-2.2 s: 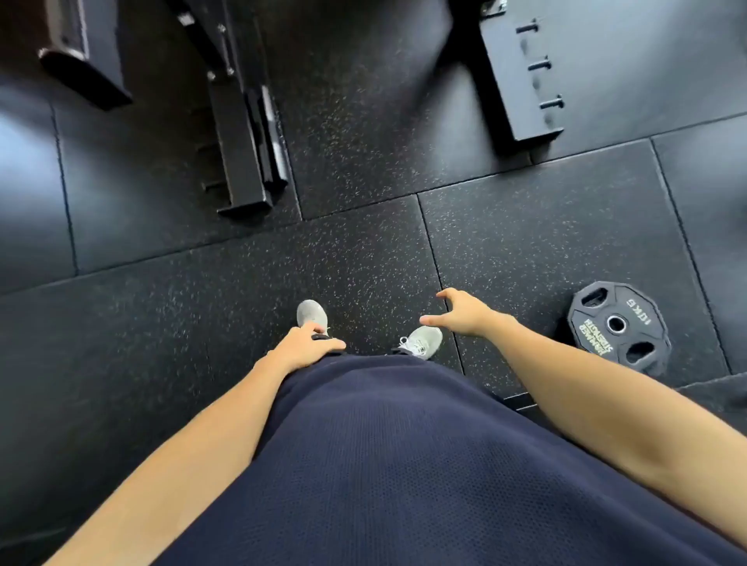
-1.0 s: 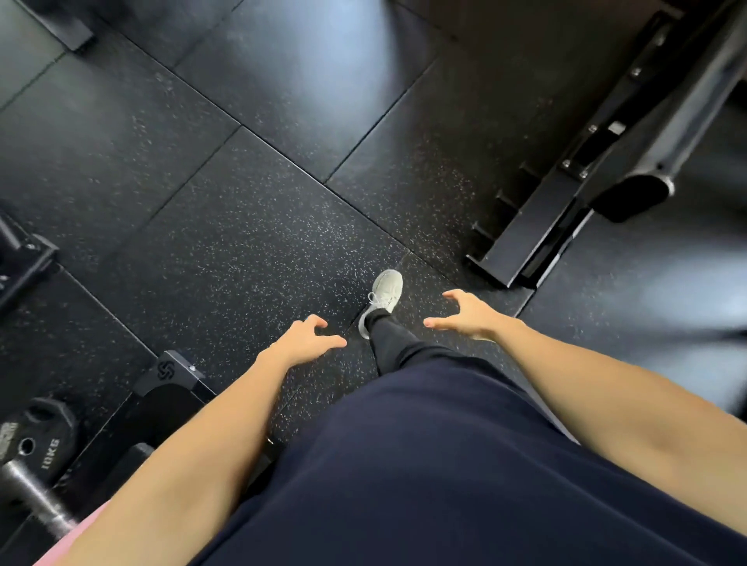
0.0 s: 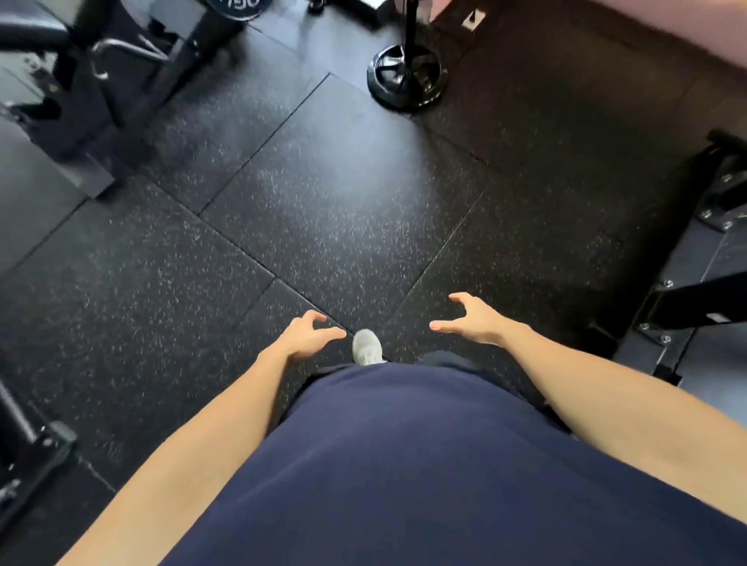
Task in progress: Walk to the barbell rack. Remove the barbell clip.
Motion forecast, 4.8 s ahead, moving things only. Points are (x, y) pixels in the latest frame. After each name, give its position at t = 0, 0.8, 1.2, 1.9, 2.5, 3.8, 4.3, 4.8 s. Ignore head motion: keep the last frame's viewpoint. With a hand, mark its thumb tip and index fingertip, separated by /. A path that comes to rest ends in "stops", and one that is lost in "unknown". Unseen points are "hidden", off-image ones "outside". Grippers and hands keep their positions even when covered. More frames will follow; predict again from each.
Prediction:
left hand: (345, 331)/(325, 320) (399, 61)/(384, 67) (475, 18)/(473, 19) (557, 22)/(571, 46) outside unknown
right hand: (429, 324)/(449, 294) (446, 91)/(470, 94) (504, 60)/(534, 82) (544, 44)/(543, 115) (684, 10)/(720, 70) unknown

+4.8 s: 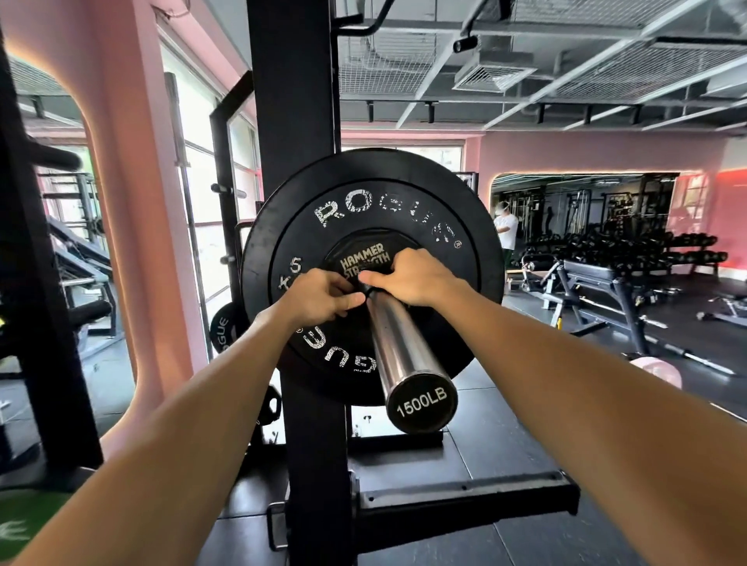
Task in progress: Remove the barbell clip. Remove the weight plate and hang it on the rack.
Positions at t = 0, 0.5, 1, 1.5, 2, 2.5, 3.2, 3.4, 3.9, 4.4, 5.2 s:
black barbell clip: (373, 288) (372, 284) (384, 293) (416, 360) (550, 505) (731, 467) (579, 429) (561, 446) (539, 473) stops
left hand: (362, 298)/(351, 295) (359, 301)/(357, 301) (365, 307)/(363, 306) (376, 364)/(371, 360) (505, 504)/(481, 483) (698, 437)/(669, 432) (566, 413)/(561, 419) (550, 431)/(547, 437) (530, 458)/(527, 464) (526, 451)/(516, 451) (647, 564)/(598, 504)
right hand: (360, 274)/(396, 278) (398, 254)/(403, 271) (423, 280)/(418, 293) (465, 329)/(456, 346) (611, 415)/(607, 455) outside (594, 423)/(596, 428) (573, 442)/(576, 447) (551, 470)/(552, 476) (561, 460)/(567, 469) outside/(663, 513)

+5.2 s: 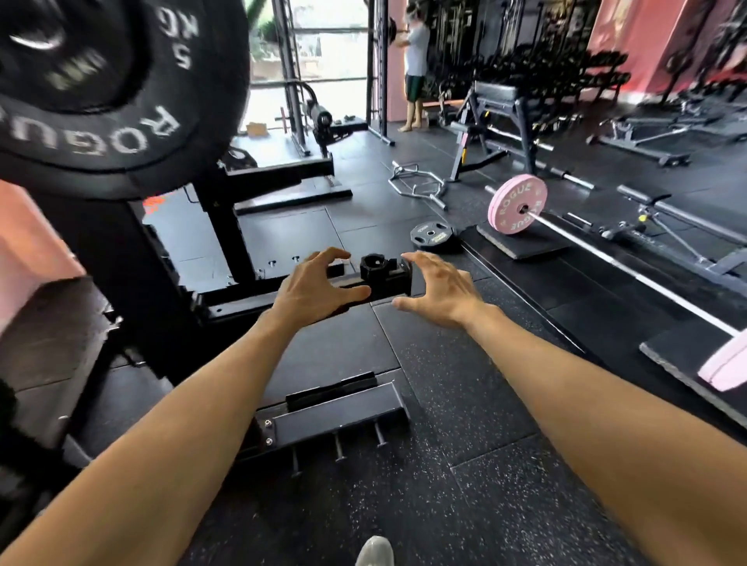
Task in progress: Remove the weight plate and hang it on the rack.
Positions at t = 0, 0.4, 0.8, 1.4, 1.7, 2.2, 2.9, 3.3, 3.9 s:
small black 2.5 kg Hammer Strength plate: (41, 29) (41, 29) (41, 29) (41, 29) (39, 11) (24, 7) outside hidden hidden
left hand: (370, 288)/(351, 254) (245, 271)/(211, 216) outside outside outside outside outside unknown
right hand: (392, 299)/(403, 253) (295, 289)/(310, 201) (97, 207)/(110, 94) outside outside outside outside unknown

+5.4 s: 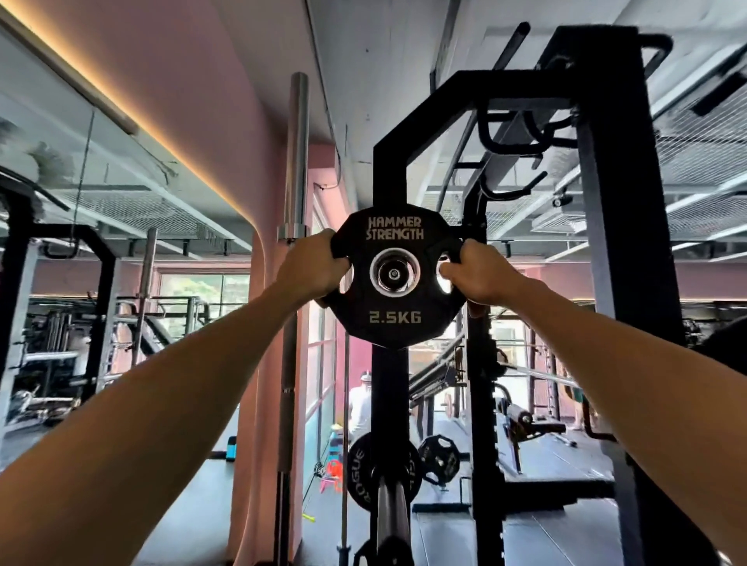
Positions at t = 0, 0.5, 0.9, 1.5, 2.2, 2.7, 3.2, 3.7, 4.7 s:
small black 2.5 kg Hammer Strength plate: (394, 274) (392, 289) (390, 296) stops
large black 5 kg Rogue plate: (726, 368) (726, 368) (726, 368) (726, 368) (726, 368) (726, 368) (726, 368) (726, 368) outside
left hand: (344, 259)/(338, 256) (353, 276)/(346, 267) (358, 284)/(353, 277) (360, 317)/(345, 307) (401, 387)/(360, 343) (562, 500)/(443, 390) outside outside outside/(714, 357)
right hand: (442, 271)/(456, 284) (429, 283)/(439, 285) (422, 291)/(431, 290) (423, 324)/(435, 319) (451, 381)/(461, 337) (624, 469)/(594, 378) outside outside outside

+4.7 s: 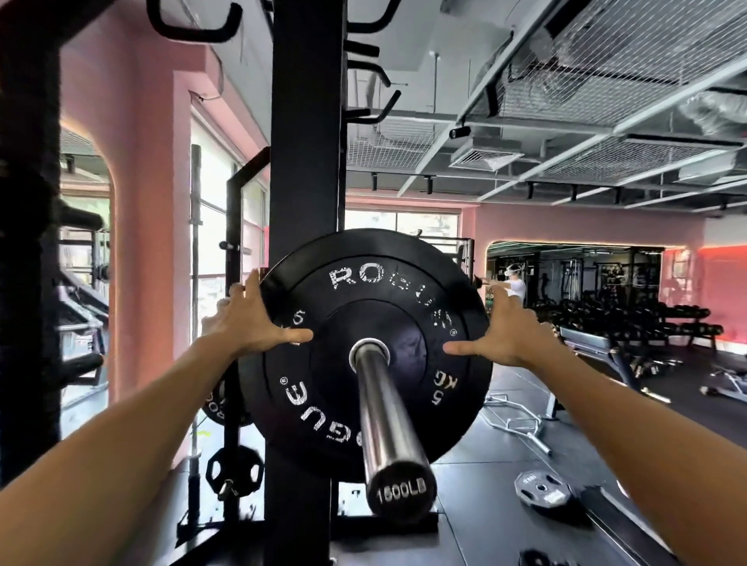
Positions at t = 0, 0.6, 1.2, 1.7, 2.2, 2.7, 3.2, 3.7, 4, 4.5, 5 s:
large black 5 kg Rogue plate: (368, 354) (369, 361) (375, 384) (388, 460) (122, 486) outside outside outside outside outside (12, 394)
left hand: (317, 339)/(260, 269) (311, 333)/(263, 296) (298, 354)/(232, 300) (186, 479)/(65, 321) unknown
right hand: (440, 351)/(486, 287) (430, 332)/(473, 301) (473, 367)/(528, 319) (644, 500)/(700, 343) unknown

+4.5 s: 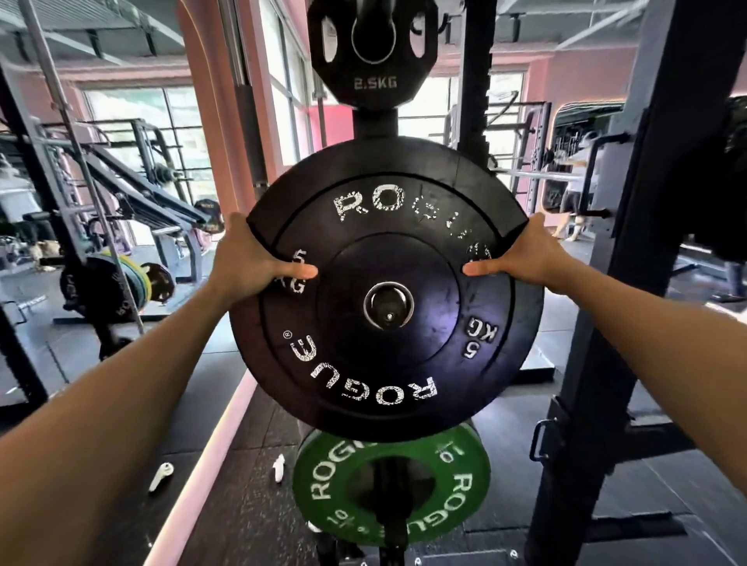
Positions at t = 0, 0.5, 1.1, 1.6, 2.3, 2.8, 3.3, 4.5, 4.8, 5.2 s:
large black 5 kg Rogue plate: (388, 301) (383, 269) (381, 265) (377, 269) stops
left hand: (321, 270)/(265, 228) (330, 245)/(292, 208) (323, 250)/(275, 207) (369, 258)/(325, 234) (729, 406)/(560, 297) unknown
right hand: (458, 272)/(511, 225) (441, 247)/(484, 216) (457, 254)/(492, 211) (517, 256)/(532, 201) outside outside outside outside outside outside

